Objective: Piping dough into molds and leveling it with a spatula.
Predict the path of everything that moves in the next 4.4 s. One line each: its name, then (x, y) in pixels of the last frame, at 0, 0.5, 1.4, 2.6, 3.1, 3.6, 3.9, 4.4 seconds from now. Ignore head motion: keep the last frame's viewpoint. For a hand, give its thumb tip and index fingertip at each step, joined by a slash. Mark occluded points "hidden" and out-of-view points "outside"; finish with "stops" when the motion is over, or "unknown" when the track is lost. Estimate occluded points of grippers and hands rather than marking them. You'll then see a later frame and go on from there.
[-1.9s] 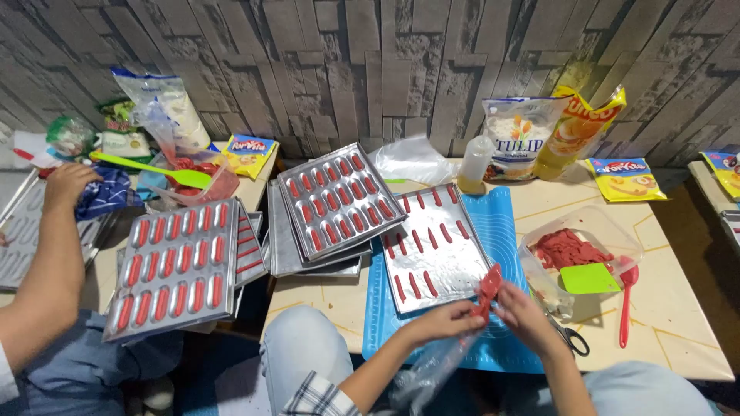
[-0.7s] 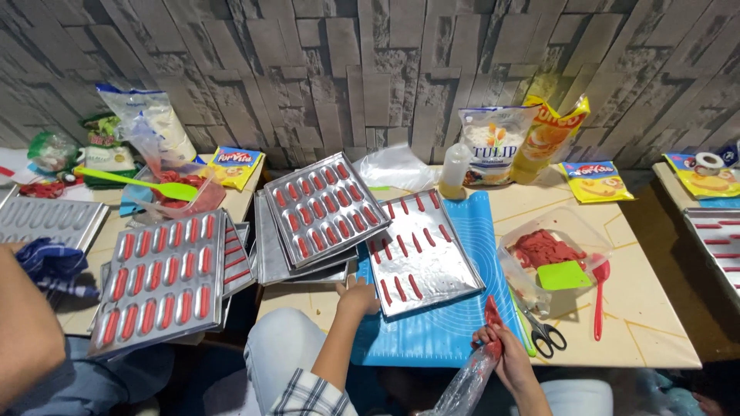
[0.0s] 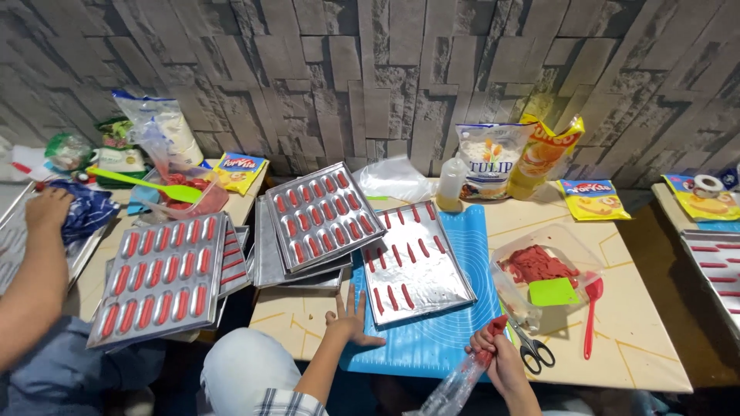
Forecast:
clear piping bag with red dough: (474, 364) (471, 381) (463, 347) (514, 349) (523, 349) (526, 343) stops
left hand: (383, 342)/(360, 293) (391, 333)/(365, 293) (378, 331)/(367, 293) (378, 322)/(372, 293) stops
right hand: (490, 336)/(491, 339) (475, 343)/(464, 343) (454, 298)/(455, 313) (421, 292)/(435, 300) (426, 295)/(436, 301) (428, 301)/(436, 304) (430, 305)/(437, 307) (433, 308)/(439, 309)

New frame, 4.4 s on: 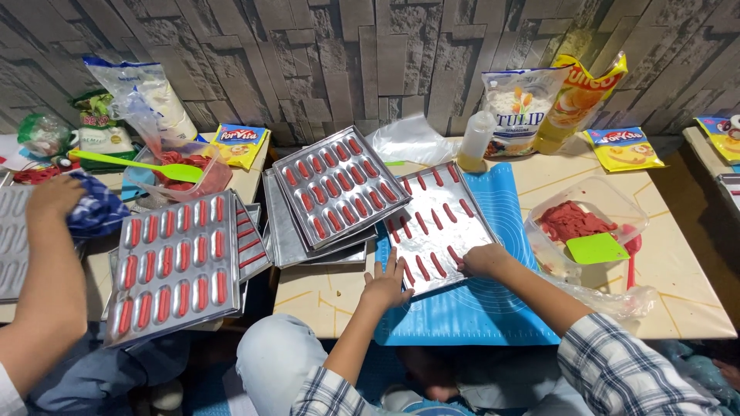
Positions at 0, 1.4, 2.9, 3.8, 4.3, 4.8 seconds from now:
clear piping bag with red dough: (576, 294) (541, 273) (463, 271) (532, 320) (513, 314) (499, 342)
left hand: (411, 289)/(400, 259) (411, 289)/(401, 261) (411, 288)/(402, 258) (424, 304)/(424, 293) (425, 305)/(426, 287) (504, 371)/(503, 321)
right hand: (468, 270)/(474, 270) (466, 270)/(466, 265) (461, 270)/(474, 275) (487, 272)/(494, 278) (526, 283)/(526, 259) (638, 258)/(614, 254)

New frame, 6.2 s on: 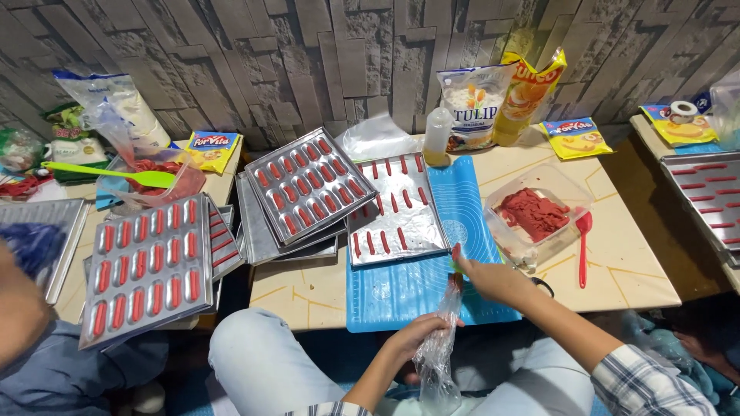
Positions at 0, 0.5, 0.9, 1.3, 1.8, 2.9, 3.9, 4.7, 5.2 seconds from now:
clear piping bag with red dough: (447, 312) (451, 314) (455, 317) (458, 320) (454, 319) (445, 342) (458, 336) (458, 324) (455, 319)
green dough scraper: (454, 269) (449, 280) (451, 284) (451, 282) (464, 260) (437, 299) (438, 300) (464, 262) (535, 215)
left hand: (445, 326)/(461, 324) (450, 331)/(453, 342) (452, 339)/(460, 343) (455, 344)/(464, 351) (453, 339)/(455, 345) (448, 330)/(452, 338) (457, 352)/(464, 363) (463, 355)/(468, 363) (463, 356)/(469, 365)
right hand: (480, 281)/(461, 256) (465, 290)/(457, 276) (462, 297)/(455, 284) (462, 294)/(456, 282) (487, 279)/(473, 262) (452, 312)/(443, 296) (453, 311)/(439, 297) (472, 270)/(464, 255) (532, 235)/(536, 226)

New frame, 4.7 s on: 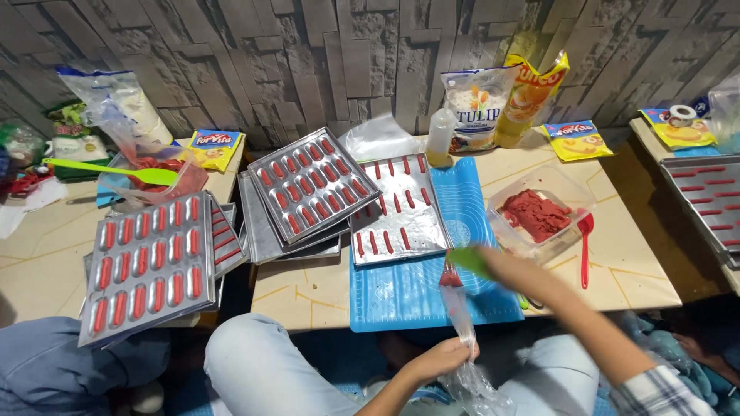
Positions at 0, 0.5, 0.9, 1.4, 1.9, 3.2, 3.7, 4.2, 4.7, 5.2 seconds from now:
clear piping bag with red dough: (461, 322) (458, 317) (455, 320) (484, 278) (485, 316) (475, 281) stops
green dough scraper: (467, 260) (537, 213) stops
left hand: (468, 353)/(472, 361) (467, 354)/(473, 363) (463, 372)/(452, 376) (388, 300)/(367, 269) (376, 281)/(361, 256) (367, 285)/(370, 276) (366, 275)/(368, 271) stops
right hand: (476, 268)/(468, 253) (536, 233)/(539, 224) (431, 285)/(449, 267) (538, 256)/(525, 254) (537, 270)/(517, 276) (441, 237)/(455, 237) (432, 228)/(449, 235) (424, 231)/(441, 237) (424, 235)/(442, 242) (425, 236)/(442, 244)

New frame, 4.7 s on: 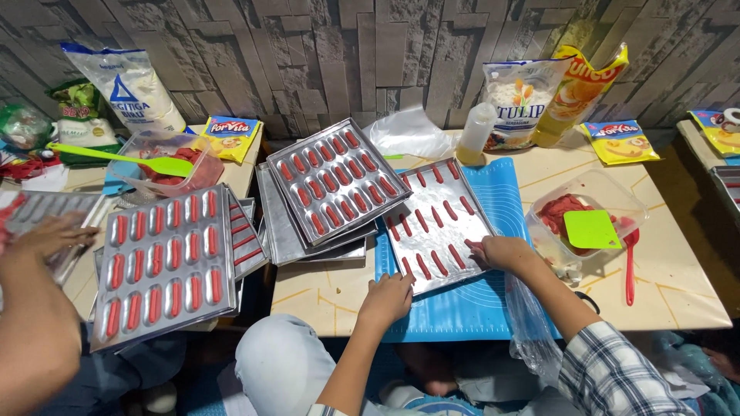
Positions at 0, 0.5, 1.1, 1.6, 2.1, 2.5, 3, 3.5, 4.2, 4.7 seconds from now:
clear piping bag with red dough: (520, 300) (523, 302) (526, 303) (527, 303) (530, 302) (530, 299) (529, 298) (533, 296) (572, 327) (549, 327)
left hand: (408, 291)/(409, 287) (409, 292)/(409, 288) (409, 293)/(410, 289) (409, 293)/(411, 290) (408, 294)/(410, 289) (408, 293)/(410, 290) (408, 292)/(409, 291) (409, 293)/(409, 289) (433, 311)/(433, 304) (424, 311)/(423, 307)
right hand: (471, 249)/(489, 255) (471, 249)/(488, 258) (481, 255)/(492, 262) (486, 262)/(494, 267) (486, 262)/(493, 267) (482, 260)/(494, 268) (475, 259)/(492, 266) (486, 249)/(501, 259) (572, 299)/(562, 287) (557, 281)/(547, 304)

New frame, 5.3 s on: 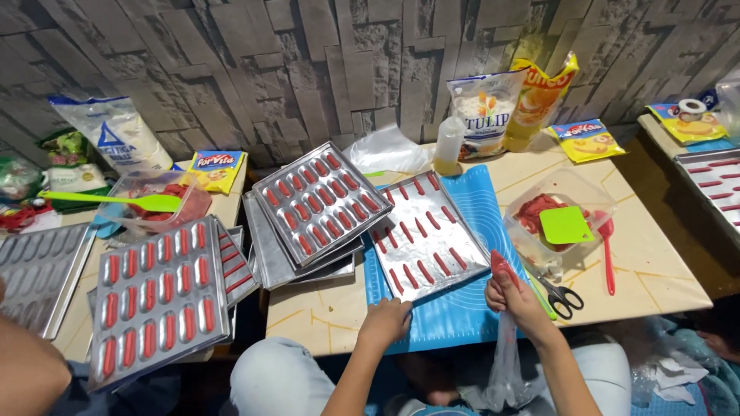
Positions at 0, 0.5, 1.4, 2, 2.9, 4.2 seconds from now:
clear piping bag with red dough: (506, 320) (511, 295) (508, 294) (504, 295) (506, 300) (508, 303)
right hand: (499, 273)/(499, 292) (505, 224)/(493, 245) (466, 250)/(484, 256) (467, 250)/(481, 250) (476, 257)/(481, 258) (473, 267)/(486, 272)

